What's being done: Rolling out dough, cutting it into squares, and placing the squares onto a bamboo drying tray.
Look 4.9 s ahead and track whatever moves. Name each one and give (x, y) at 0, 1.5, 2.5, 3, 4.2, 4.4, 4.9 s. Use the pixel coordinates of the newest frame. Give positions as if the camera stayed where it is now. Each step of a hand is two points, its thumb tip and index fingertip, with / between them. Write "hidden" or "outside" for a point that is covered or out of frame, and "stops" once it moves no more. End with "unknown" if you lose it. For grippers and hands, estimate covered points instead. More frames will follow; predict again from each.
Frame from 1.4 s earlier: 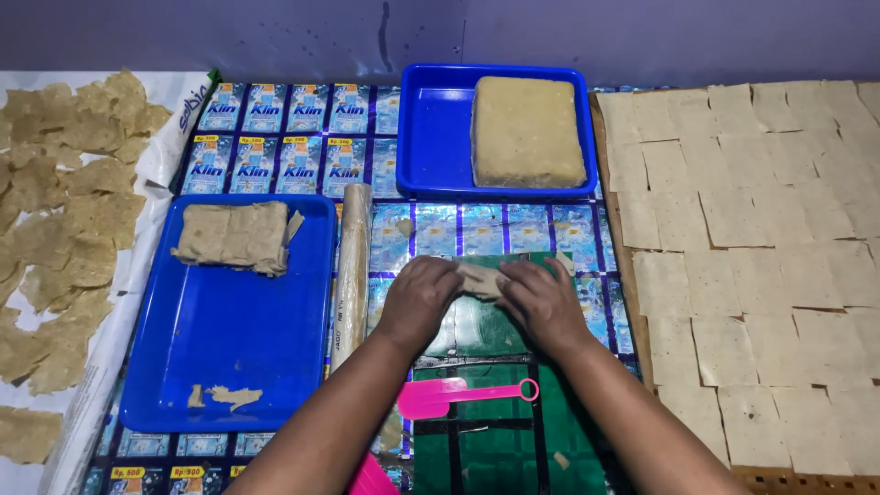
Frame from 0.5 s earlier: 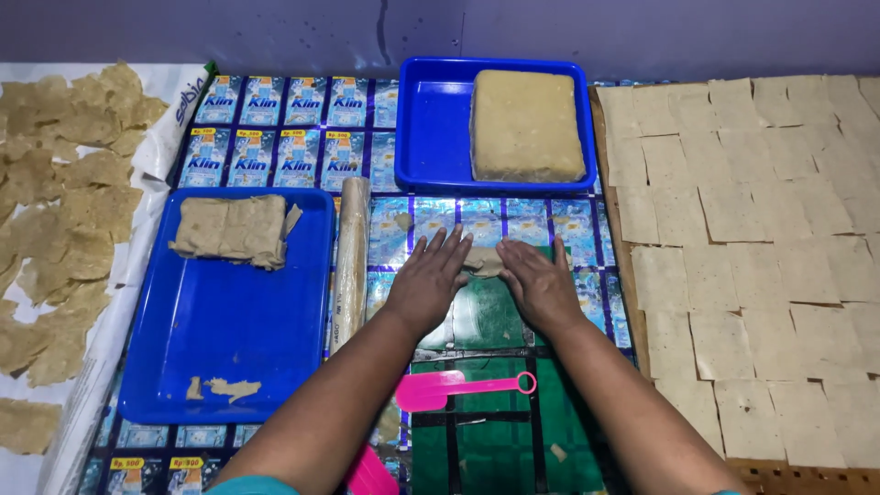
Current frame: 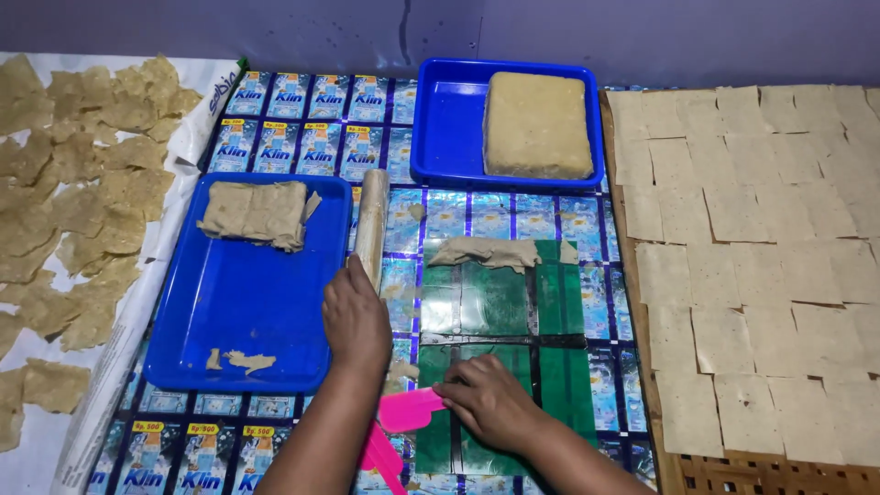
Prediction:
white pipe rolling pin: (369, 256) (490, 249) (489, 247) (489, 247) (486, 276) (485, 292) (489, 298)
left hand: (368, 299)/(353, 256) (443, 231)/(438, 237) (439, 219)/(439, 231) (438, 231)/(437, 237) (445, 255)/(440, 227) (446, 272)/(440, 251) (449, 288)/(443, 260)
right hand: (442, 402)/(434, 390) (526, 219)/(536, 233) (524, 214)/(533, 230) (524, 220)/(534, 231) (512, 252)/(522, 221) (511, 274)/(528, 239) (520, 291)/(532, 252)

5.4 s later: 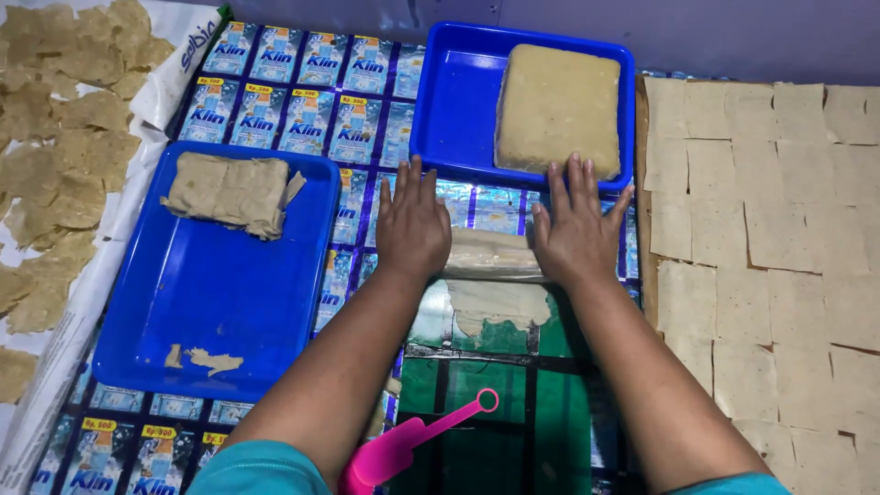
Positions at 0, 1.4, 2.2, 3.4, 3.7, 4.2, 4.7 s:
white pipe rolling pin: (491, 256) (489, 297) (497, 259) (394, 264) (393, 262) (393, 257) (393, 254)
pink plastic spatula with ring handle: (429, 432) (429, 432) (429, 432) (536, 393) (537, 388) (539, 338) (532, 319)
left hand: (440, 201)/(435, 173) (450, 274)/(442, 245) (453, 207)/(442, 174) (380, 323)/(361, 302) (380, 321)/(362, 300) stops
right hand: (532, 205)/(549, 164) (523, 272)/(543, 240) (516, 247)/(523, 232) (526, 386)/(544, 378) (527, 369)/(545, 355) (531, 320)/(554, 300) (517, 296)/(538, 284)

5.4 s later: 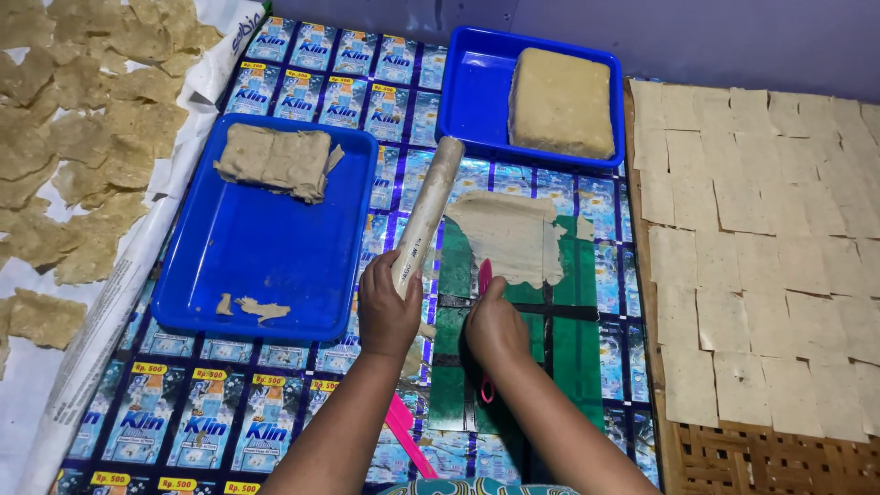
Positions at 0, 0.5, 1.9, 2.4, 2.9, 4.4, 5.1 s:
pink plastic spatula with ring handle: (485, 326) (489, 286) (626, 236) (596, 228) (547, 215) (584, 260) (613, 292)
right hand: (480, 304)/(493, 291) (484, 262)/(499, 248) (595, 237)/(595, 236) (560, 229)/(563, 231) (512, 222)/(517, 223) (545, 265)/(552, 268) (592, 283)/(569, 268)

